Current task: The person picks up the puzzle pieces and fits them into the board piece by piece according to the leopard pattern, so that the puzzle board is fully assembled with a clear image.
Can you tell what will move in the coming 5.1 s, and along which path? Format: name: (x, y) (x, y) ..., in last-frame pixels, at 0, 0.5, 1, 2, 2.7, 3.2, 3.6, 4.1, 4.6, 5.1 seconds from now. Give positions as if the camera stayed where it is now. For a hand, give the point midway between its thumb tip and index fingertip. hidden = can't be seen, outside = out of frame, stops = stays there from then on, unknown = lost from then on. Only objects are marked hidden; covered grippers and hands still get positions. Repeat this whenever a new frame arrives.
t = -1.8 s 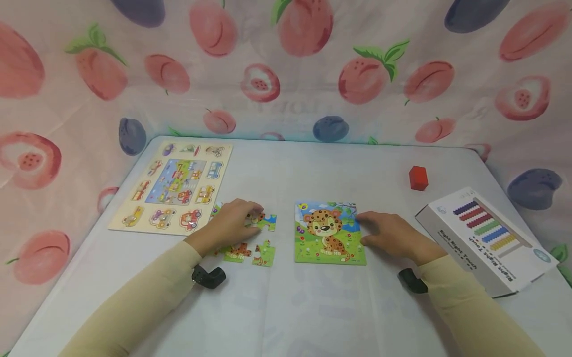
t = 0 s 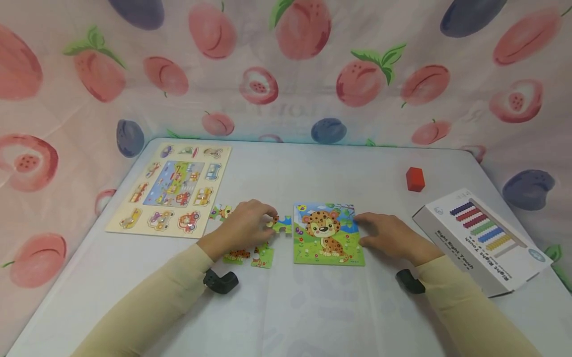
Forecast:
blue and green jigsaw piece: (282, 226) (303, 230) (323, 228) (346, 229) stops
left hand: (277, 225) (300, 230) (318, 235) (338, 235) (341, 232) (342, 232) (342, 232) (335, 225) (316, 215) (296, 214)

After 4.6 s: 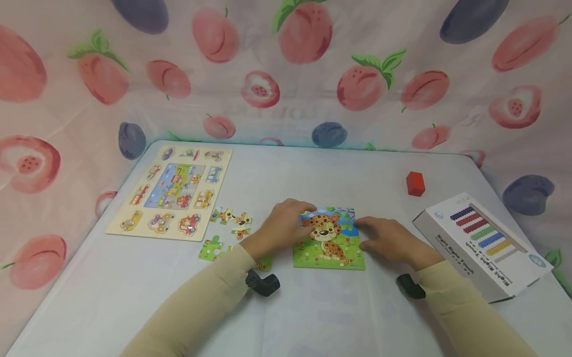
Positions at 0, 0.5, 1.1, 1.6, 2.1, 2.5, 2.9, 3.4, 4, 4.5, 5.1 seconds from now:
leopard face jigsaw piece: (241, 224) (241, 224) (241, 224) (241, 224) (244, 223) (244, 223) (247, 223) (251, 222) (263, 225) (285, 229) (301, 229)
left hand: (317, 218) (296, 217) (262, 221) (246, 223) (245, 226) (247, 224) (250, 223) (256, 222) (267, 225) (289, 228) (305, 228)

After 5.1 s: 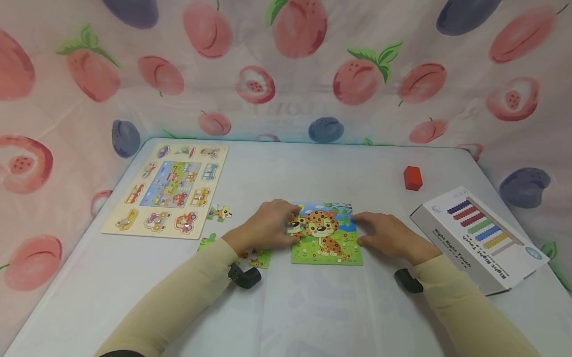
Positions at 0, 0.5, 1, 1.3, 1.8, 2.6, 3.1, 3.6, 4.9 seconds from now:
leopard face jigsaw piece: (297, 226) (303, 227) (309, 228) (314, 228) (320, 228) stops
left hand: (302, 224) (309, 227) (316, 229) (320, 229) (328, 230) (330, 228) (331, 228) (331, 228) (267, 212)

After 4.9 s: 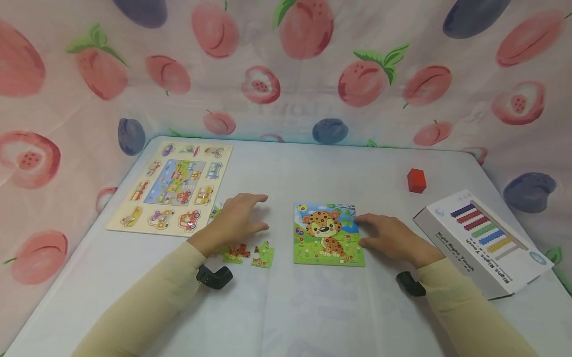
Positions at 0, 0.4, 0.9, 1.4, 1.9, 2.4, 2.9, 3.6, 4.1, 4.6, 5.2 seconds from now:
leopard cheek and grass jigsaw piece: hidden (227, 211) (227, 211) (224, 211) (227, 211) (232, 212) (233, 212) (233, 208) (242, 208) (261, 214) (285, 222)
left hand: (270, 212) (246, 208) (228, 208) (227, 209) (230, 208) (233, 209) (227, 209) (228, 208) (236, 209) (256, 215) (279, 222)

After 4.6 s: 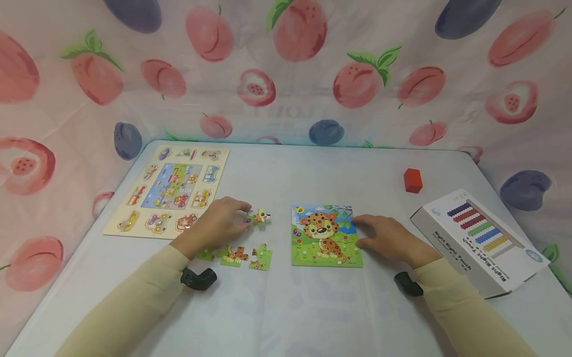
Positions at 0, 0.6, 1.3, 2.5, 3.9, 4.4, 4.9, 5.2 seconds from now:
leopard cheek and grass jigsaw piece: (258, 216) (282, 224) (303, 232) (306, 230) stops
left hand: (253, 217) (276, 223) (293, 231) (303, 230) stops

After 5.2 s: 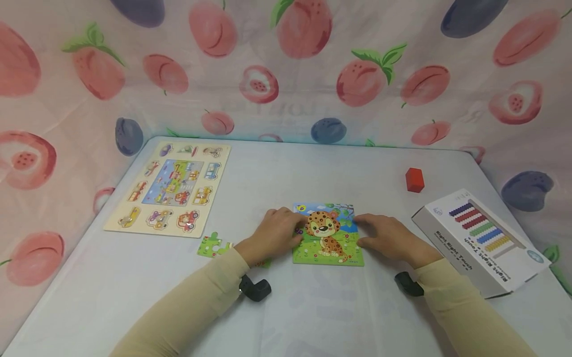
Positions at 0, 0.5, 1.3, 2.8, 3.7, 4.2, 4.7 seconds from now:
left hand: (306, 229) (306, 230) (286, 234) (266, 251) stops

